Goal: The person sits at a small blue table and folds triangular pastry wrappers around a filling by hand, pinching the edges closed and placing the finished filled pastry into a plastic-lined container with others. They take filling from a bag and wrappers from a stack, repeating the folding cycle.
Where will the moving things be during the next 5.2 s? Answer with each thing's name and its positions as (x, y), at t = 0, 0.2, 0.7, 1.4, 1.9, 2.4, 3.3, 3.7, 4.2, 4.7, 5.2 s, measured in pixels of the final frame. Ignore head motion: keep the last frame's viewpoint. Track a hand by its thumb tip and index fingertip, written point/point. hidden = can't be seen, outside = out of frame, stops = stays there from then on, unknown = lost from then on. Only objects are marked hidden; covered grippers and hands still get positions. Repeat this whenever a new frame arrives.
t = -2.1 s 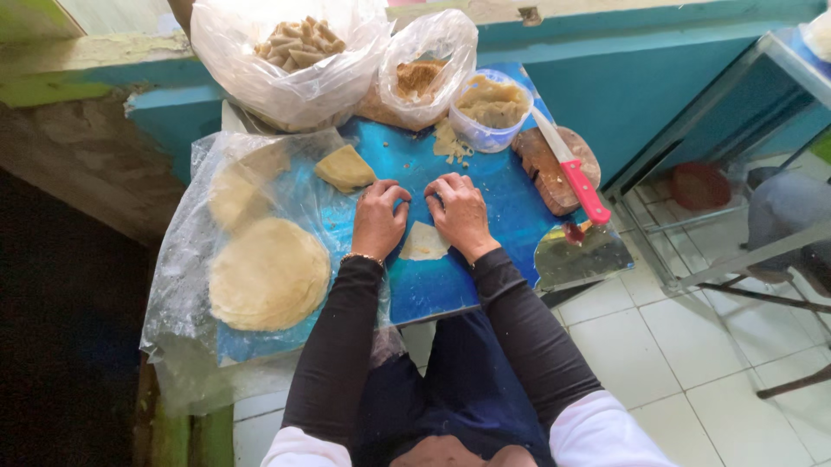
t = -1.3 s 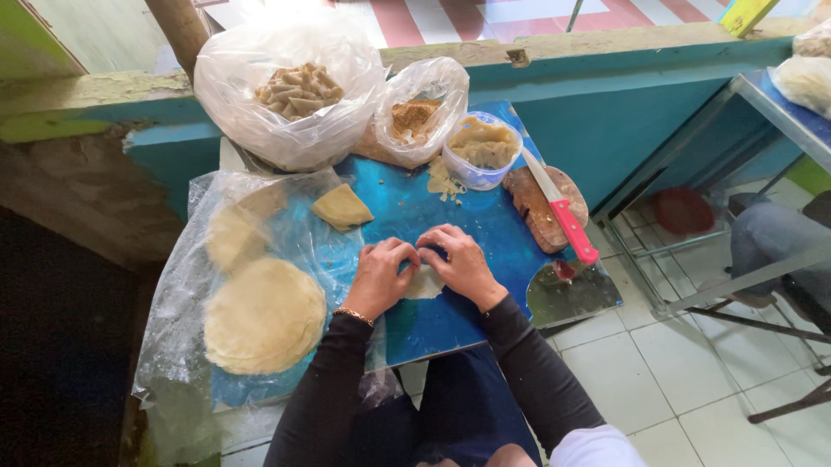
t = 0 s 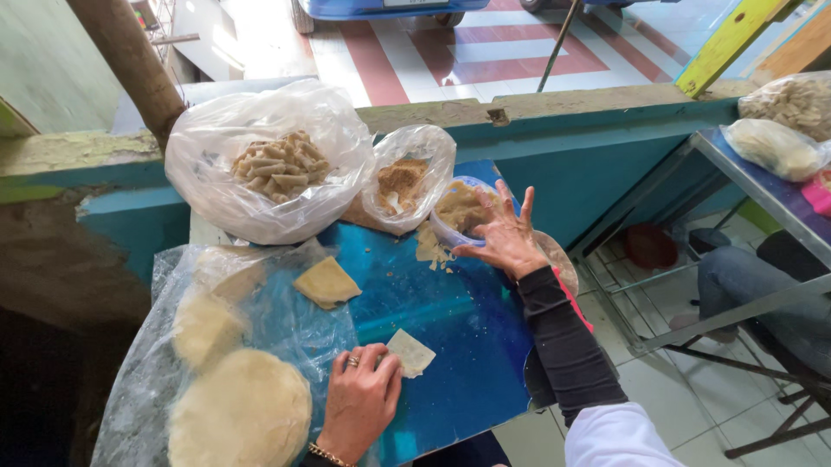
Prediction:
small plastic spoon: hidden hidden hidden hidden hidden hidden (396, 186) (391, 186) (411, 190) (419, 349) (415, 356)
right hand: (454, 254)/(474, 232) (461, 260)/(467, 240) (437, 324)/(408, 319) (326, 169)/(323, 153) (449, 199)/(442, 186) (462, 223)/(458, 216) (398, 201)/(406, 192) (401, 180)/(400, 181) (425, 183)/(425, 184) (428, 341)/(427, 337) (435, 348)/(423, 341)

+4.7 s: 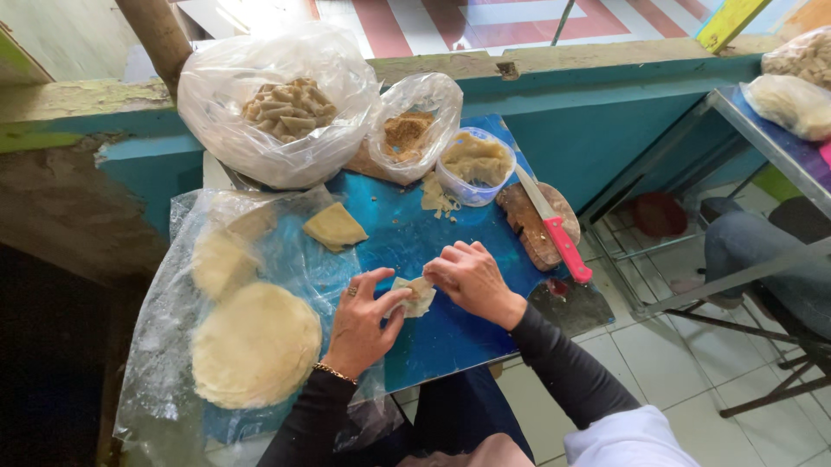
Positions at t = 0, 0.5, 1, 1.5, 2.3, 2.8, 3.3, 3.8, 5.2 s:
thin triangular pastry wrapper: (414, 298) (414, 298) (414, 298) (414, 298) (408, 299) (404, 295) (403, 291) stops
small plastic spoon: (421, 284) (416, 289) (431, 226) (402, 141) stops
left hand: (399, 309)/(406, 290) (404, 319)/(411, 302) (401, 319)/(403, 296) (390, 314)/(379, 306) (398, 311)/(391, 298) (404, 317)/(402, 311) (397, 297)/(397, 296) (393, 292)/(390, 285) (398, 296)/(393, 289)
right hand: (430, 279)/(429, 274) (436, 285)/(425, 276) (443, 216)/(441, 214) (412, 176)/(415, 178) (423, 304)/(426, 285) (417, 320)/(413, 299) (407, 301)/(408, 291) (409, 310)/(406, 298) (406, 293)/(406, 283)

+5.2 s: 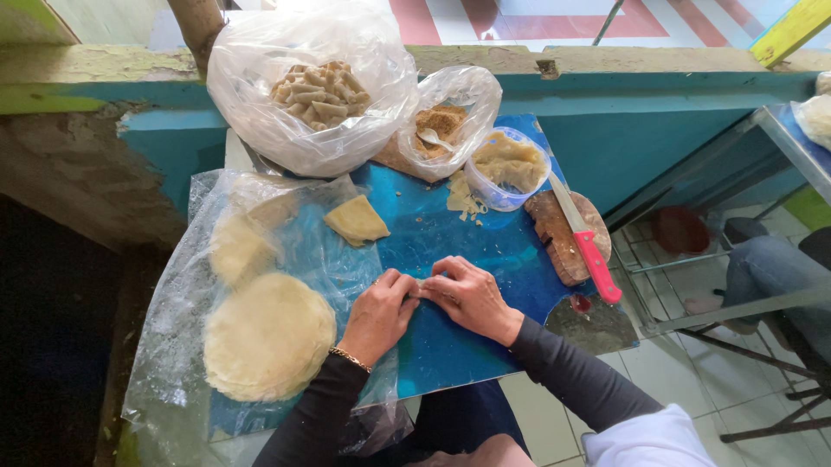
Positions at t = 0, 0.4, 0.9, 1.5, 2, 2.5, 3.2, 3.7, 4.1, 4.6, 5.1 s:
thin triangular pastry wrapper: (419, 288) (413, 280) (392, 110) hidden hidden hidden hidden hidden hidden hidden hidden
thin triangular pastry wrapper: hidden hidden hidden (358, 218) (372, 201) (429, 289) (441, 301) stops
left hand: (416, 299)/(411, 291) (394, 274)/(399, 263) (392, 283)/(399, 270) (392, 287)/(398, 272) (370, 248)/(364, 218) (392, 268)/(396, 251) (425, 322)/(417, 317) (424, 321)/(417, 318) (422, 320)/(418, 315) (423, 320)/(417, 316) (427, 328)/(417, 325)
right hand: (425, 296)/(425, 286) (423, 300)/(413, 279) (401, 118)/(395, 96) (364, 225)/(363, 217) (386, 190)/(381, 194) (455, 308)/(441, 296) (493, 207)/(508, 175) (490, 228)/(484, 207) (471, 283)/(430, 277) (477, 287)/(441, 290) (435, 142)/(457, 141)

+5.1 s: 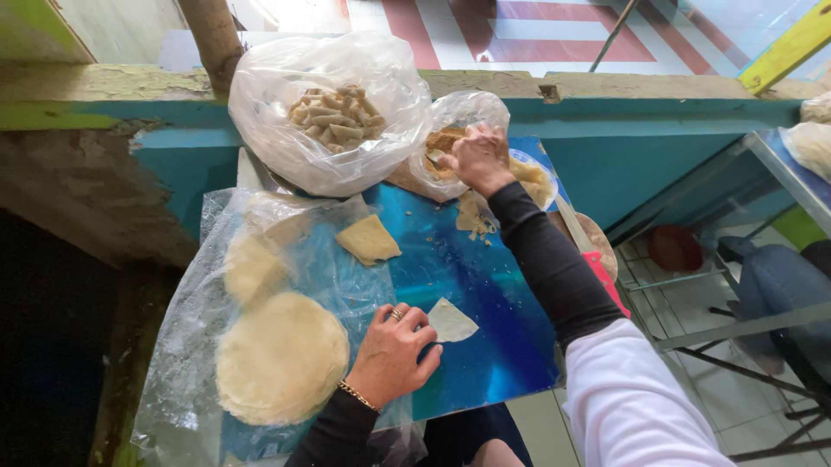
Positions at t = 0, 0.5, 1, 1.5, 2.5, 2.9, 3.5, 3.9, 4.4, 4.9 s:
small plastic spoon: (439, 156) (442, 152) (468, 193) (463, 310) (478, 247) (438, 162) (442, 169) stops
left hand: (437, 350)/(427, 346) (438, 349)/(430, 344) (416, 318)/(419, 305) (434, 343)/(449, 316) (426, 337)/(419, 323) (425, 336)/(418, 331) (424, 328)/(415, 328) (441, 336)/(432, 328) (440, 338)/(434, 327) (432, 312)/(429, 310)
right hand: (442, 164)/(463, 163) (456, 144)/(453, 150) (493, 192)/(486, 195) (481, 307)/(480, 302) (505, 244)/(501, 241) (452, 159)/(450, 141) (466, 324)/(472, 319) (451, 339)/(457, 317) (447, 330)/(447, 322) (449, 327)/(449, 319)

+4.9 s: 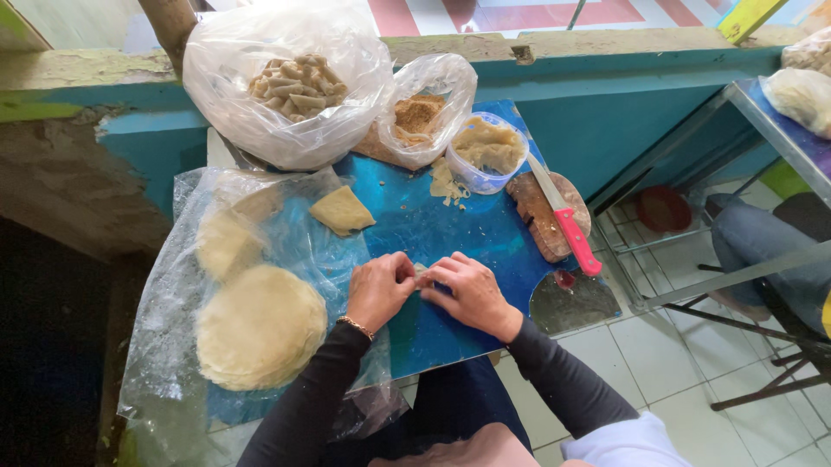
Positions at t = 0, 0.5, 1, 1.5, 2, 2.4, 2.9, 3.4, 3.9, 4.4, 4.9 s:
thin triangular pastry wrapper: (421, 276) (421, 275) (419, 269) (414, 226) hidden hidden hidden hidden hidden hidden hidden
thin triangular pastry wrapper: hidden hidden hidden hidden (338, 210) (338, 210) (335, 209) (338, 205) (343, 205) (388, 175) (423, 275)
left hand: (411, 278)/(408, 276) (411, 274)/(409, 275) (413, 271)/(411, 269) (397, 256)/(399, 252) (387, 268)/(390, 258) (380, 257)/(384, 244) (349, 249)/(350, 241) (350, 246)/(345, 220) (346, 249)/(343, 212) (344, 248)/(339, 215) (401, 277)/(410, 266)
right hand: (426, 290)/(426, 283) (423, 280)/(429, 271) (427, 281)/(422, 266) (414, 229)/(411, 216) (336, 176)/(335, 177) (349, 213)/(348, 206) (349, 216)/(351, 210) (353, 205)/(352, 199) (357, 205)/(357, 200) (399, 164)/(391, 167) (446, 295)/(431, 282)

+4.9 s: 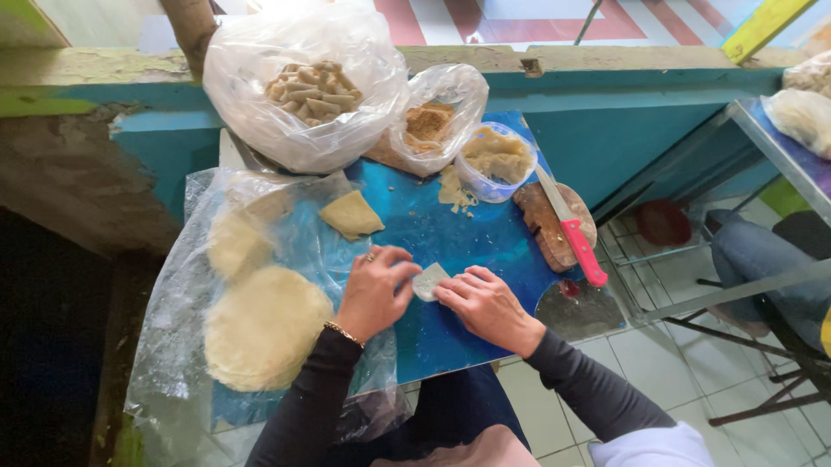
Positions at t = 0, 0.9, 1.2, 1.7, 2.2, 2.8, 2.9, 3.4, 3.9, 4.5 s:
small plastic spoon: (421, 143) (421, 143) (421, 143) (421, 143) (421, 143) (421, 143) (421, 143) (425, 140) (425, 140) (431, 124)
left hand: (408, 283)/(416, 273) (423, 312)/(421, 304) (424, 311)/(419, 307) (423, 311)/(420, 306) (422, 309)/(419, 306) (420, 302)/(416, 293) (420, 304)/(414, 300) (447, 335)/(456, 312) (416, 294)/(407, 289) (418, 289)/(411, 287)
right hand: (452, 302)/(438, 289) (476, 202)/(492, 186) (478, 236)/(465, 228) (463, 266)/(446, 253) (481, 227)/(472, 206) (455, 148)/(459, 143) (427, 143)/(439, 142) (427, 146)/(434, 142) (423, 146)/(438, 138) (452, 114)/(449, 122)

